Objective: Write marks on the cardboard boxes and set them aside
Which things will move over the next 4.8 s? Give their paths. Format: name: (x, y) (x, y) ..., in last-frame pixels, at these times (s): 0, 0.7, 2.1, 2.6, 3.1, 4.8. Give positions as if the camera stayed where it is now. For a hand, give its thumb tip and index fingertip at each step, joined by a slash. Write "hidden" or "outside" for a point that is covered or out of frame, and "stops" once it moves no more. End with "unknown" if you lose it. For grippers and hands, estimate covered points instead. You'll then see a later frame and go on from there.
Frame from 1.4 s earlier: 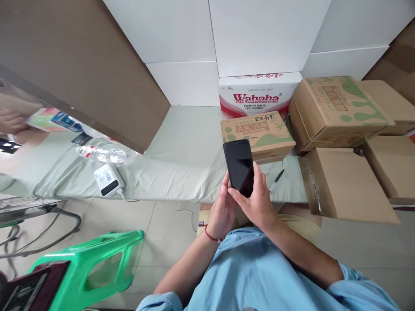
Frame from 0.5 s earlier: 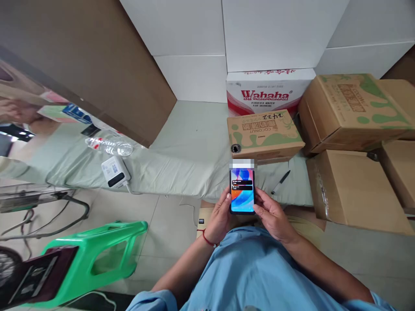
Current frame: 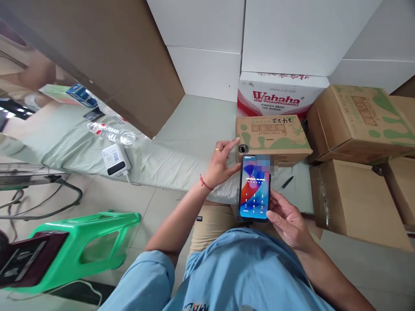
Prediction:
black smartphone: (255, 187) (260, 176) (246, 179) stops
small numbered coconut-print box: (272, 140) (272, 140) (272, 140) (273, 133) (209, 125) (187, 111)
left hand: (240, 165)/(238, 142) (244, 160)/(247, 147) (237, 152)/(231, 132) (241, 128)/(243, 129) (184, 142)/(193, 140) unknown
right hand: (268, 212)/(263, 190) (273, 200)/(268, 179) (287, 166)/(281, 161) (296, 147)/(312, 137) (278, 160)/(280, 144) (392, 141)/(392, 139)

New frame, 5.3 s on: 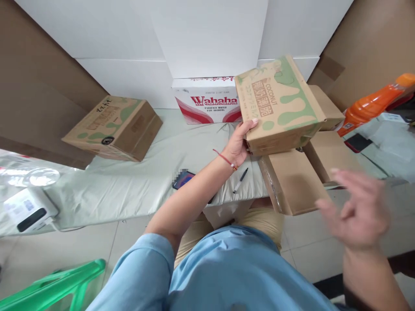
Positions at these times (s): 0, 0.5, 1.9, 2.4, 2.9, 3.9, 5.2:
larger coconut-print box: (278, 104) (147, 110) (185, 180) (184, 181) (195, 184) (218, 178) (197, 181)
black and white marker pen: (241, 181) (241, 181) (241, 181) (244, 186) (238, 188) (266, 180) (257, 168)
left hand: (258, 118)/(257, 122) (124, 161)/(110, 136) (165, 201)/(171, 185) (161, 201)/(172, 184) (162, 207)/(168, 190) (184, 206)/(192, 202) (166, 212)/(179, 215)
right hand: (312, 194)/(331, 167) (260, 200)/(264, 176) (254, 182)/(248, 174) (253, 188)/(253, 187) (235, 180)/(232, 174) (255, 175)/(260, 175) (226, 178)/(227, 168)

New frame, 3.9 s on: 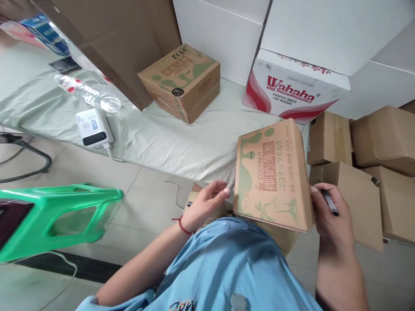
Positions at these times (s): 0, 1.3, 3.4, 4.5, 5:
larger coconut-print box: (272, 175) (249, 168) (229, 143) (246, 154) (244, 146)
black and white marker pen: (329, 201) (299, 178) (299, 178) (299, 178) (295, 180)
left hand: (232, 188)/(232, 185) (211, 185)/(216, 191) (199, 168)/(209, 170) (213, 148)/(207, 150) (228, 177)/(223, 156)
right hand: (311, 189)/(312, 190) (280, 179)/(277, 167) (283, 181)/(273, 149) (270, 148)/(261, 153) (290, 188)/(287, 179)

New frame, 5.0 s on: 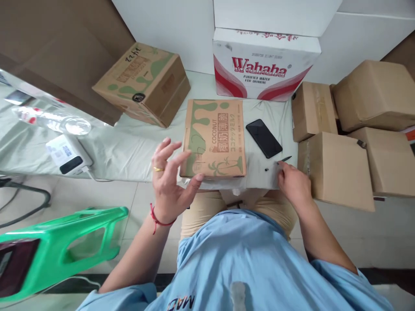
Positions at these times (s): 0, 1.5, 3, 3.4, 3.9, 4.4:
black and white marker pen: (284, 161) (253, 204) (260, 204) (253, 202) (258, 202) (266, 203)
left hand: (205, 174)/(194, 155) (229, 176)/(236, 149) stops
right hand: (279, 170)/(276, 162) (241, 190)/(238, 187) (247, 189)/(245, 188) (240, 189)/(237, 187) (245, 187)/(242, 186) (253, 188)/(253, 186)

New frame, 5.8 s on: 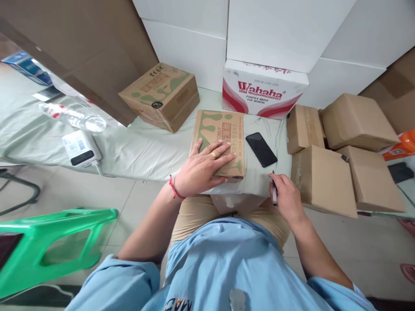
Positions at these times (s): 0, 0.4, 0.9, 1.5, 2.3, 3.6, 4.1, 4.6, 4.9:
black smartphone: (261, 149) (261, 149) (261, 149) (267, 151) (281, 142) (264, 155) stops
larger coconut-print box: (219, 144) (218, 146) (218, 148) (226, 136) (225, 131) (218, 143) (210, 142) (160, 146) (117, 150)
black and white marker pen: (274, 189) (274, 179) (278, 173) stops
left hand: (225, 178)/(235, 156) (193, 174)/(182, 149) (198, 161)/(194, 161) (222, 158)/(232, 129) (221, 153)/(232, 123) (210, 167)/(198, 138) (196, 168)/(192, 156) unknown
right hand: (273, 184)/(267, 176) (280, 182)/(275, 173) (245, 173)/(245, 159) (260, 154)/(270, 142) (270, 155)/(287, 144) (255, 166)/(271, 157) (230, 169)/(227, 158) (167, 192)/(168, 170) (199, 183)/(196, 180)

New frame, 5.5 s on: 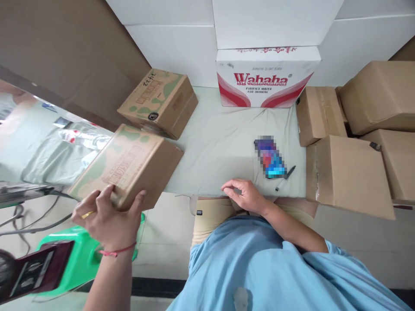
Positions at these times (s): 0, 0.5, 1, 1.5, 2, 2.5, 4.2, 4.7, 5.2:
larger coconut-print box: (127, 171) (134, 153) stops
plain brown cardboard box: (349, 175) (349, 175) (349, 175) (352, 184) (233, 158) (224, 187) (211, 191) (209, 171) (223, 173)
left hand: (148, 190)/(120, 188) (163, 174)/(135, 168) (302, 195)/(303, 184) (337, 230)/(330, 191) (214, 181)/(212, 164) unknown
right hand: (224, 189)/(221, 193) (252, 197)/(246, 198) (404, 212)/(396, 213) (370, 216)/(364, 208) (282, 194)/(266, 178) (269, 175)/(262, 156) (261, 198)/(253, 187) (258, 197)/(247, 176) (261, 180)/(262, 159)

